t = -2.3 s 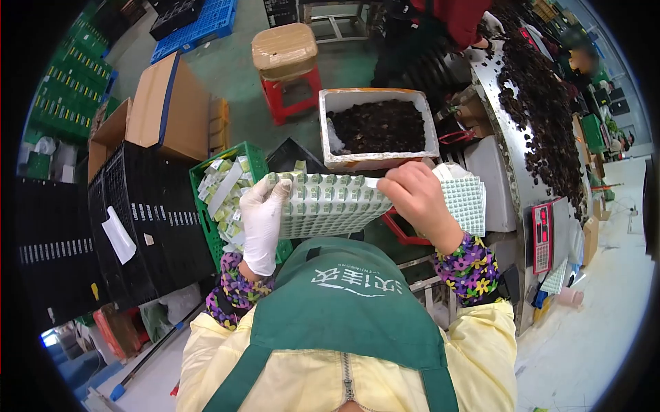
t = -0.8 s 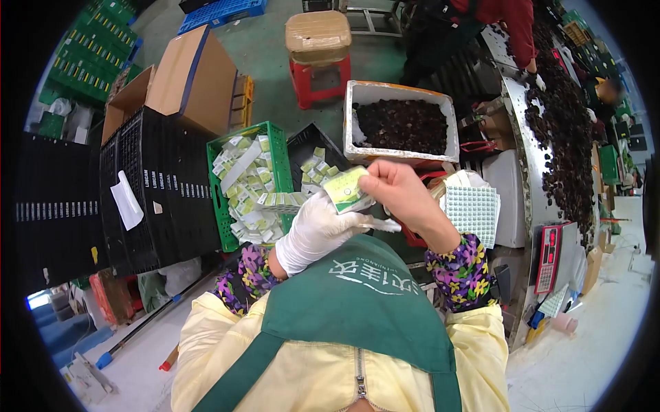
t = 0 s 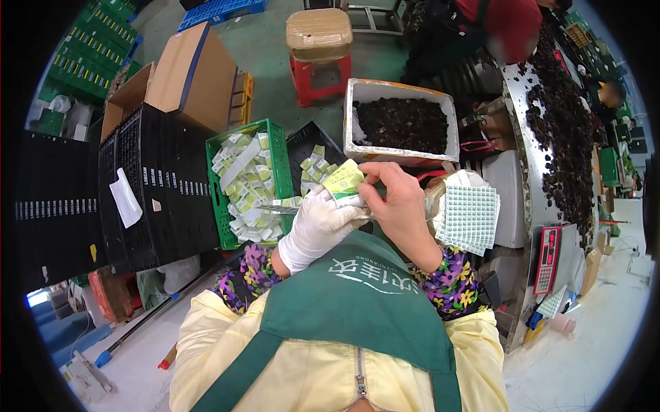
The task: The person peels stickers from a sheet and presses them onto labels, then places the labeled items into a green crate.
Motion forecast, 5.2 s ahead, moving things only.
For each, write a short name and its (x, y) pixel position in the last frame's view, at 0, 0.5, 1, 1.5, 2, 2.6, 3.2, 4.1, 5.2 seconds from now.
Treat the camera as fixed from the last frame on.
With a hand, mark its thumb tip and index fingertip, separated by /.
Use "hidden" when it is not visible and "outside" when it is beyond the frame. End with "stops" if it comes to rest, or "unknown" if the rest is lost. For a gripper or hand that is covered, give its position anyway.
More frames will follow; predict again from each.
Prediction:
sheet of small green stickers: (280, 210) (381, 247) (375, 227) (358, 198) (355, 202) (381, 249) (371, 215) (368, 219) (376, 220)
long strip of green and white labels: (343, 182) (357, 184) (340, 188) (316, 160) (318, 158) (366, 165) (343, 179) (345, 185) (344, 191)
left hand: (359, 223)/(363, 211) (363, 236)/(367, 224) (364, 229)/(368, 218) (326, 178)/(327, 169) (332, 177)/(333, 171) (363, 235)/(368, 228) (359, 222)/(365, 212) (360, 223)/(363, 211) (359, 225)/(369, 215)
right hand: (363, 188)/(364, 172) (393, 147)/(392, 139) (365, 193)/(362, 175) (401, 196)/(410, 195) (387, 192)/(386, 186) (390, 107)/(385, 113) (364, 180)/(373, 180) (365, 189)/(365, 168) (361, 186)/(360, 191)

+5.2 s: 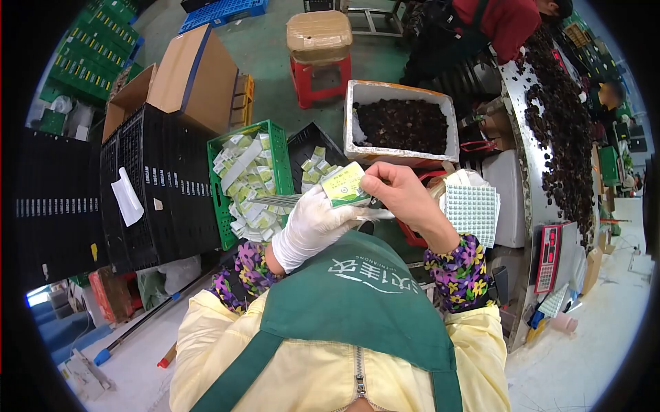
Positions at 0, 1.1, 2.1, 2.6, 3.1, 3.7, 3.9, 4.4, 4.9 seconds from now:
sheet of small green stickers: (375, 214) (361, 205) (383, 222) (373, 219) (378, 224) (374, 219) (372, 214) (377, 232) (376, 222)
long strip of green and white labels: (344, 185) (324, 170) (337, 176) (339, 179) (344, 181) (344, 178) stops
left hand: (359, 219)/(369, 208) (341, 196)/(339, 189) (356, 201)/(357, 193) (353, 212)/(354, 202) (363, 225)/(366, 211) (360, 220)/(365, 208) (359, 219)/(364, 198) (359, 219)/(360, 211) (357, 212)/(358, 203)
right hand: (361, 180)/(359, 186) (383, 192)/(385, 173) (352, 164)/(356, 168) (369, 166)/(373, 171) (357, 175)/(362, 182) (364, 173)/(367, 156) (367, 169)/(375, 159) (382, 155)/(381, 136) (373, 172)/(374, 158)

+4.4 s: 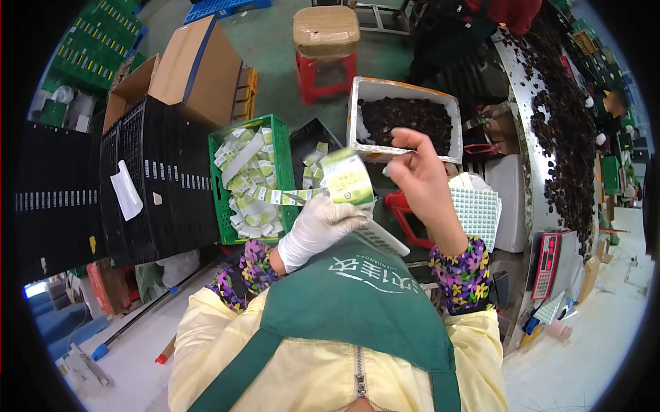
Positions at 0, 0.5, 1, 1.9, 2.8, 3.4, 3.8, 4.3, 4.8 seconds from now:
sheet of small green stickers: (382, 238) (381, 229) (366, 229) (377, 228) (365, 188) (364, 192) (361, 199) (361, 198) (382, 245)
long strip of green and white labels: (348, 179) (346, 183) (346, 181) (345, 183) (306, 148) (312, 148) (318, 155) (318, 153) (375, 157)
left hand: (365, 225)/(366, 216) (363, 218)/(365, 209) (360, 208)/(358, 204) (358, 218)/(360, 208) (309, 158)/(314, 156) (313, 161)/(314, 151) (313, 159)/(317, 155) (320, 159)/(321, 156) (366, 229)/(368, 220)
right hand: (392, 161)/(391, 141) (381, 178)/(383, 164) (373, 199)/(379, 196) (374, 188)/(379, 188) (415, 198)/(427, 175) (415, 186)/(422, 169) (413, 184)/(414, 187) (427, 176)/(431, 177) (403, 99)/(399, 107)

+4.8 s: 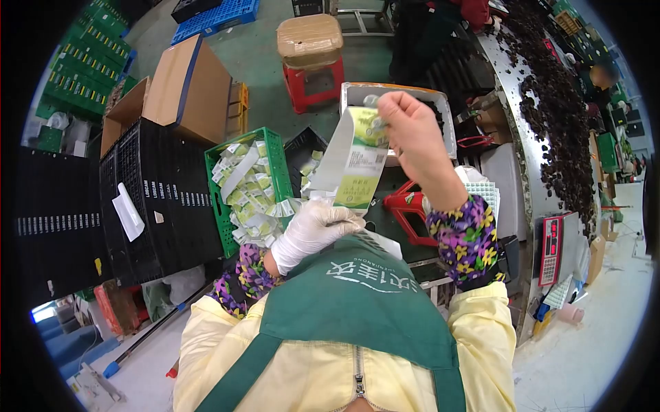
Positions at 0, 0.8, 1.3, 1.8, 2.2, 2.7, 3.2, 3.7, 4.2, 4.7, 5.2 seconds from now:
sheet of small green stickers: (375, 243) (377, 221) (365, 220) (378, 238) (376, 227) (357, 209) (346, 211) (361, 215) (374, 232) (374, 223) (368, 227)
long strip of green and white labels: (359, 158) (342, 183) (337, 183) (350, 175) (340, 188) (321, 176) (311, 167) (329, 178) (335, 182) stops
left hand: (358, 229)/(360, 220) (360, 220)/(363, 210) (352, 215)/(354, 203) (361, 229)/(362, 222) (357, 221)/(356, 209) (338, 200)/(339, 193) (318, 176)/(318, 172) (343, 202)/(343, 195) (351, 222)/(351, 211) (356, 220)/(355, 208) (348, 215)/(346, 207)
right hand: (378, 98)/(375, 106) (355, 172)/(358, 177) (364, 190)/(360, 172) (368, 160)/(368, 168) (373, 179)/(369, 158) (384, 180)/(387, 166) (383, 195)/(388, 188) (365, 167)/(365, 173) (366, 151)/(366, 157) (353, 183)/(360, 184) (364, 172)/(360, 171)

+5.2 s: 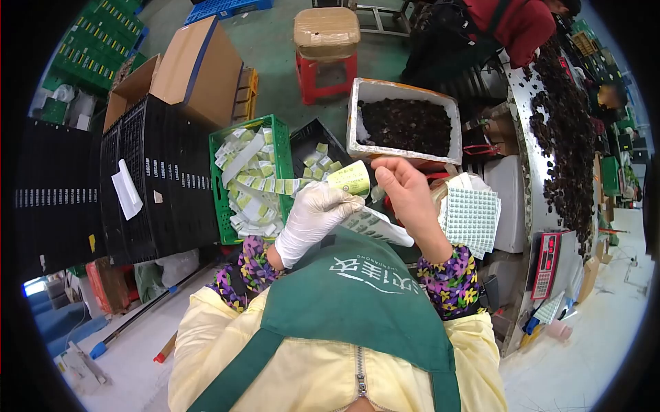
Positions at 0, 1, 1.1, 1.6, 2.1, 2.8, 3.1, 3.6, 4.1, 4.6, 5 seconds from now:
sheet of small green stickers: (375, 226) (368, 241) (359, 229) (386, 236) (369, 217) (378, 231) (372, 220) (350, 198) (351, 206) (351, 204) (385, 222)
long strip of green and white labels: (349, 180) (362, 162) (370, 161) (361, 174) (349, 174) (349, 176) (348, 179) (320, 159) (333, 159) (328, 157) (351, 172)
left hand: (357, 211)/(355, 203) (340, 234)/(336, 225) (335, 215)/(333, 207) (368, 213)/(372, 203) (365, 207)/(367, 196) (361, 221)/(361, 211) (366, 220)/(366, 208) (333, 174)/(333, 172) (347, 179)/(347, 175) (342, 173)/(342, 174) (364, 206)/(366, 198)
right hand: (377, 169)/(372, 168) (408, 142)/(406, 151) (407, 142)/(403, 152) (380, 158)/(376, 166) (368, 180)/(372, 165) (385, 167)/(389, 144) (369, 182)/(370, 171) (379, 200)/(387, 190) (367, 186)/(370, 179) (367, 182)/(373, 178) (365, 159)/(367, 164)

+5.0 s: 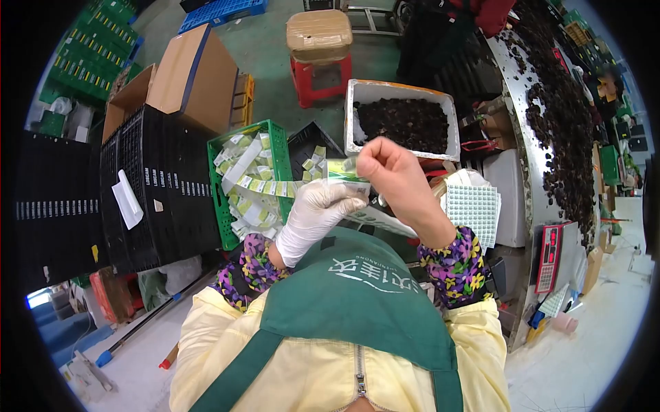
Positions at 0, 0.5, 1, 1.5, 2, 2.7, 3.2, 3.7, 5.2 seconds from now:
sheet of small green stickers: (382, 221) (380, 233) (371, 216) (382, 213) (367, 218) (359, 216) (351, 217) (375, 227) (372, 238)
long strip of green and white labels: (345, 173) (365, 179) (351, 174) (354, 163) (337, 180) (325, 172) (329, 175) (339, 178) (351, 166)
left hand: (360, 206)/(362, 198) (357, 218)/(356, 210) (361, 207)/(360, 197) (359, 215)/(358, 204) (355, 212)/(353, 203) (345, 198)/(344, 197) (342, 189)/(340, 184) (353, 203)/(355, 198) (361, 224)/(363, 216)
right hand: (359, 159)/(361, 164) (390, 152)/(389, 158) (375, 172)/(375, 178) (375, 154)/(375, 161) (372, 178)/(371, 157) (370, 184)/(374, 174) (365, 187)/(371, 179) (357, 173)/(360, 177) (387, 138)/(384, 135)

